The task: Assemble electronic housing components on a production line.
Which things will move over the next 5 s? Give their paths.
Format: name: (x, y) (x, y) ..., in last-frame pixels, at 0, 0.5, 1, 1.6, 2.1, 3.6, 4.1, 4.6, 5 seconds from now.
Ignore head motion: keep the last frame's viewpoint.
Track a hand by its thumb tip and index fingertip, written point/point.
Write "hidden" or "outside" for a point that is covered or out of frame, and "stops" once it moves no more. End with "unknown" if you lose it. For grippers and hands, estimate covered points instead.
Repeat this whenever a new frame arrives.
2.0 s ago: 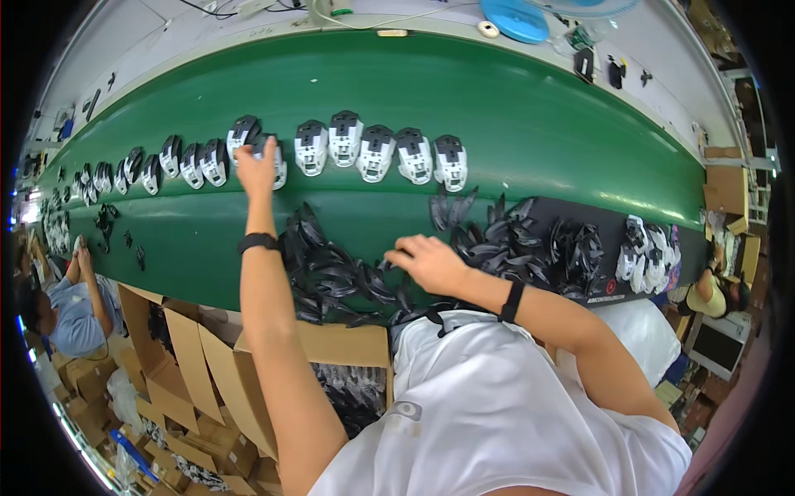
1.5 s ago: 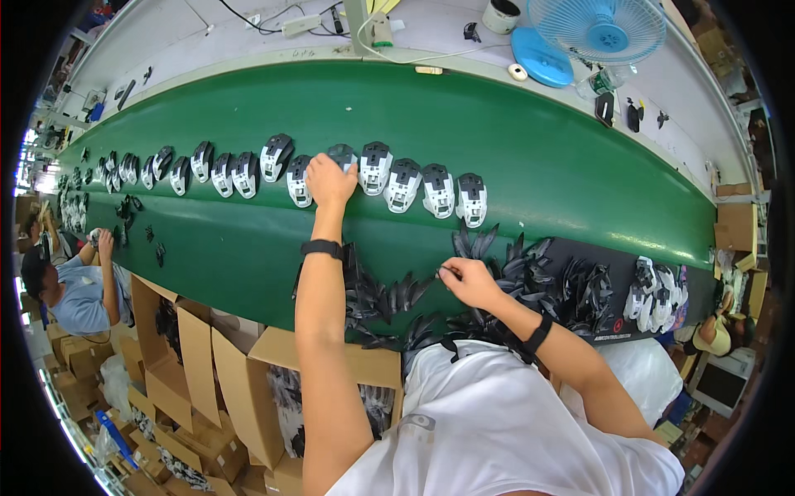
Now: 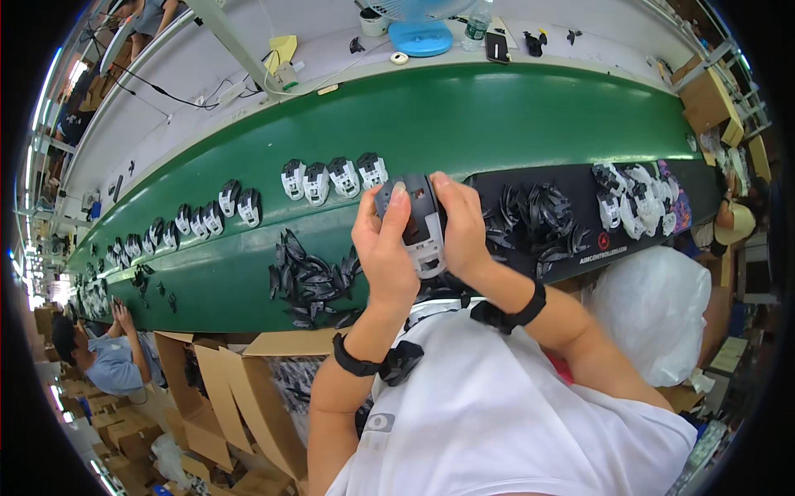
black and white mouse housing: (416, 223) (324, 213) (271, 194) (249, 196) stops
black and white mouse housing: (293, 179) (293, 179) (293, 179) (328, 179) (408, 203) (268, 199) stops
black and white mouse housing: (316, 182) (316, 182) (316, 182) (316, 182) (316, 182) (316, 182) (330, 216) (351, 228) (390, 214)
curved black plastic side piece: hidden hidden (361, 269) (394, 175) (428, 201) hidden hidden hidden hidden
curved black plastic side piece: hidden hidden hidden hidden hidden (382, 262) (400, 204) (447, 209) (440, 210)
left hand: (395, 187)/(399, 183) (316, 208)/(311, 204) (280, 181)/(260, 179) (351, 185)/(337, 165) (389, 185)/(391, 184) (298, 173)/(281, 177) (329, 189)/(304, 188) (361, 223)/(327, 200) (363, 216)/(359, 189)
right hand: (440, 179)/(420, 189) (381, 213)/(379, 208) (378, 273)/(366, 264) (381, 148)/(370, 162) (430, 164)/(413, 179) (381, 266)/(374, 257) (390, 184)/(385, 183) (438, 194)/(430, 193) (435, 189)/(423, 185)

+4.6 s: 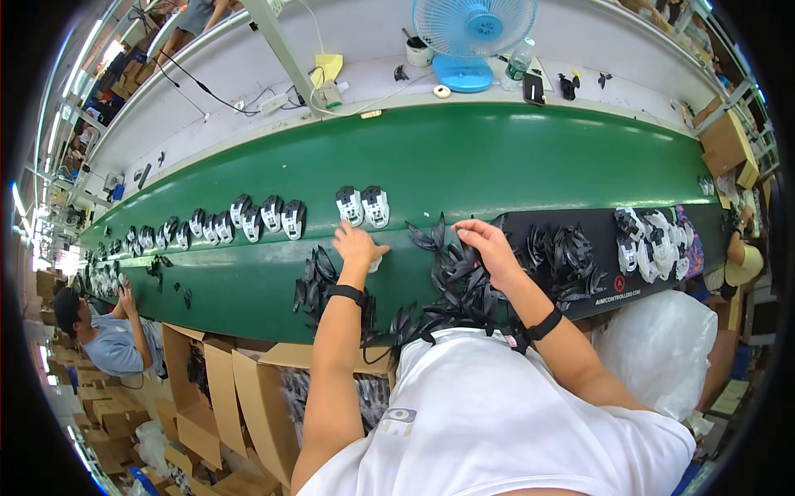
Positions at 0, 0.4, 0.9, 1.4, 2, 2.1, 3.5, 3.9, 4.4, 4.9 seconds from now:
black and white mouse housing: (370, 257) (412, 248) (450, 254) (456, 260) (459, 265) (462, 268) (448, 248) (414, 233) (298, 222) (283, 225)
black and white mouse housing: (349, 205) (349, 205) (349, 205) (349, 205) (349, 205) (349, 205) (349, 205) (349, 205) (349, 205) (324, 206)
curved black plastic side piece: (470, 247) (463, 248) (462, 252) (477, 255) (470, 265) (474, 266) (469, 250) (439, 233) hidden hidden
curved black plastic side piece: hidden hidden hidden hidden hidden hidden hidden hidden (398, 314) (410, 287)
left hand: (380, 251)/(348, 225) (385, 247)/(382, 219) (423, 242)/(438, 235) (427, 239)/(441, 241) (444, 247)/(448, 251) (448, 248)/(450, 252) (430, 228)/(444, 228) (398, 218)/(421, 220) (302, 211)/(281, 222) (339, 206)/(314, 208)
right hand: (462, 232)/(454, 230) (460, 228)/(448, 222) (468, 224)/(456, 219) (480, 228)/(468, 221) (478, 246)/(465, 254) (482, 244)/(467, 253) (471, 221)/(463, 241) (448, 204)/(429, 219) (419, 321)/(403, 308) (413, 295)/(406, 284)

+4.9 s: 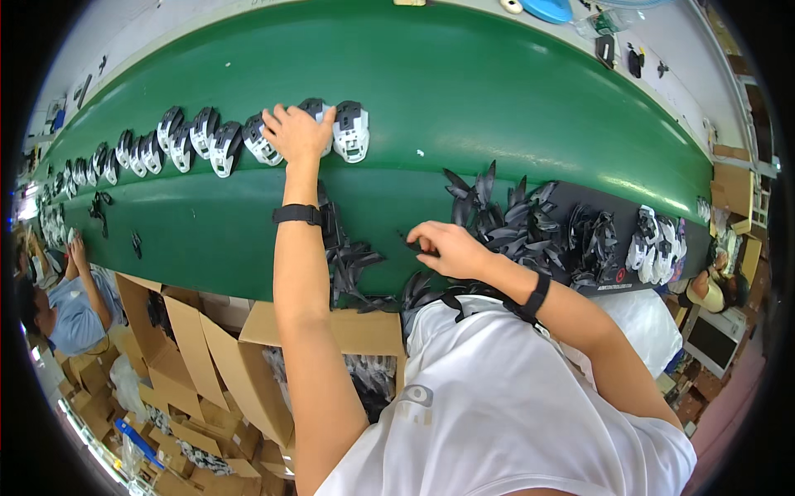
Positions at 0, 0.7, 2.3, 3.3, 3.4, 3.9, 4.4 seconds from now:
black and white mouse housing: (314, 123) (535, 267) (328, 125) stops
black and white mouse housing: (350, 130) (350, 130) (385, 121) (409, 152) (466, 207) (546, 247) (551, 249)
curved black plastic side piece: (422, 248) (540, 253) hidden hidden hidden hidden hidden
left hand: (327, 111)/(290, 111) (509, 214)/(502, 198) (387, 89)/(360, 80) (437, 154)/(391, 120) (497, 207)/(450, 159) (573, 254)/(551, 218) (580, 263)/(546, 224)
right hand: (425, 257)/(418, 243) (563, 220)/(543, 197) (424, 290)/(414, 280) (553, 208)/(543, 203) (550, 198)/(540, 185) (569, 213)/(544, 202) (566, 219)/(547, 192)

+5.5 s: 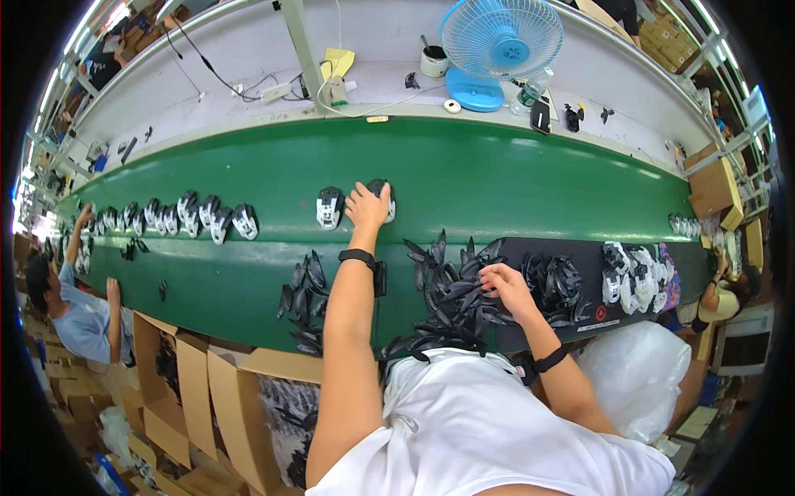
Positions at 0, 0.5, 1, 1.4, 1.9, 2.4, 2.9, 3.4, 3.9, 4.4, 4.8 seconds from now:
black and white mouse housing: (380, 200) (359, 191) stops
bunch of clear plastic bags: hidden hidden hidden hidden hidden hidden hidden hidden hidden (337, 484) outside
left hand: (386, 187)/(356, 183) (314, 322)/(311, 315) (391, 483)/(384, 477) unknown
right hand: (489, 275)/(482, 274) (451, 343)/(434, 332) (441, 332)/(423, 319) (429, 328)/(416, 314) (442, 380)/(418, 356) (473, 401)/(468, 395) (383, 424)/(360, 419) (378, 432)/(373, 430) (359, 436)/(360, 432) (328, 482)/(332, 479) (366, 434)/(366, 430)

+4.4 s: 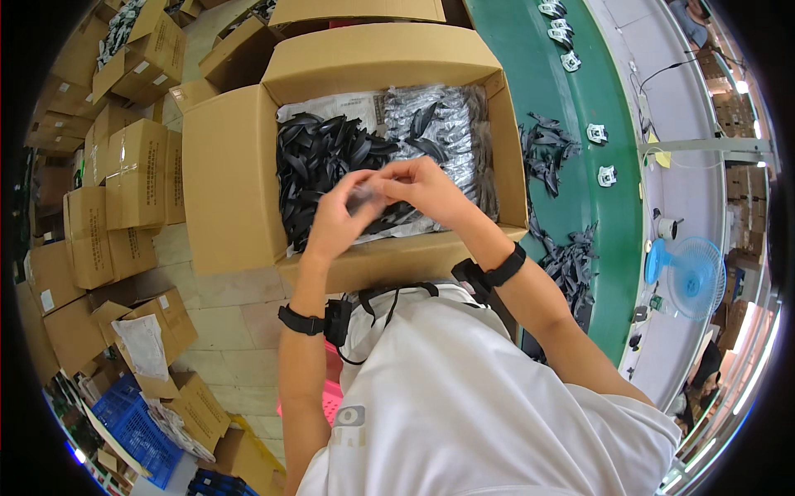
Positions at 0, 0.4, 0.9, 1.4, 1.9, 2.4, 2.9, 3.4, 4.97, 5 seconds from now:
bunch of clear plastic bags: (364, 198) (316, 224) (340, 222) (339, 214) (350, 217) (330, 223) (316, 222) (319, 213) (339, 231) (338, 232)
left hand: (381, 200)/(375, 175) (300, 192)/(314, 200) (349, 200)/(349, 188) (340, 193)/(349, 193) (333, 190)/(337, 186) (318, 185)/(322, 193) (307, 178)/(304, 192) (322, 180)/(311, 174) (335, 211)/(338, 187) (332, 211)/(335, 189)
right hand: (379, 185)/(374, 190) (394, 218)/(394, 216) (404, 190)/(400, 191) (399, 224)/(391, 217) (414, 212)/(411, 204) (401, 223)/(402, 219) (392, 213)/(390, 211) (388, 137)/(379, 133) (393, 178)/(395, 164) (391, 176)/(393, 164)

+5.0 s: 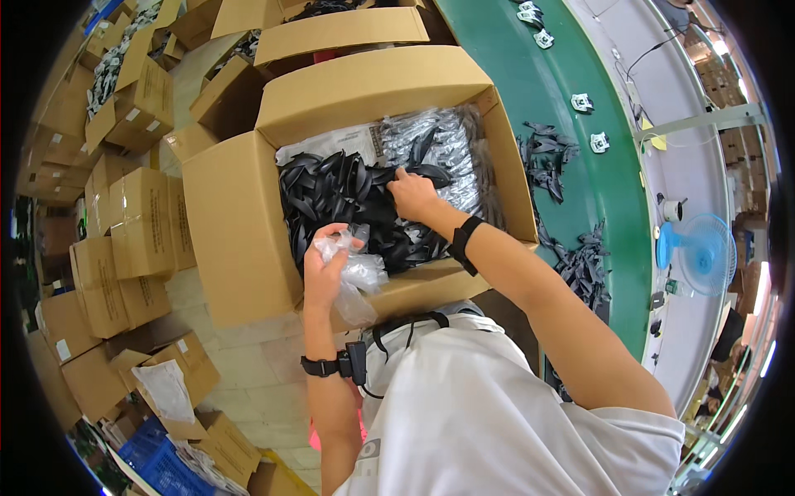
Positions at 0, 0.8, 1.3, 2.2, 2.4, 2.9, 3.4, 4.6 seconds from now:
bunch of clear plastic bags: (354, 270) (354, 263) (315, 250) (340, 247) (322, 242) (323, 261) (373, 263) (385, 277)
small clear plastic bag: hidden hidden hidden (393, 217) (389, 214) (414, 213) hidden hidden
left hand: (346, 250)/(345, 228) (340, 236)/(338, 226) (310, 222)/(302, 216) (303, 216)/(319, 220) (300, 213)/(311, 218) (288, 221)/(303, 231) (374, 242)/(366, 221) (390, 237)/(382, 212)
right hand: (397, 206)/(397, 193) (419, 203)/(419, 200) (369, 205)/(363, 196) (400, 198)/(396, 200) (413, 183)/(409, 183) (427, 181)/(423, 181) (370, 211)/(364, 208) (385, 230)/(386, 230)

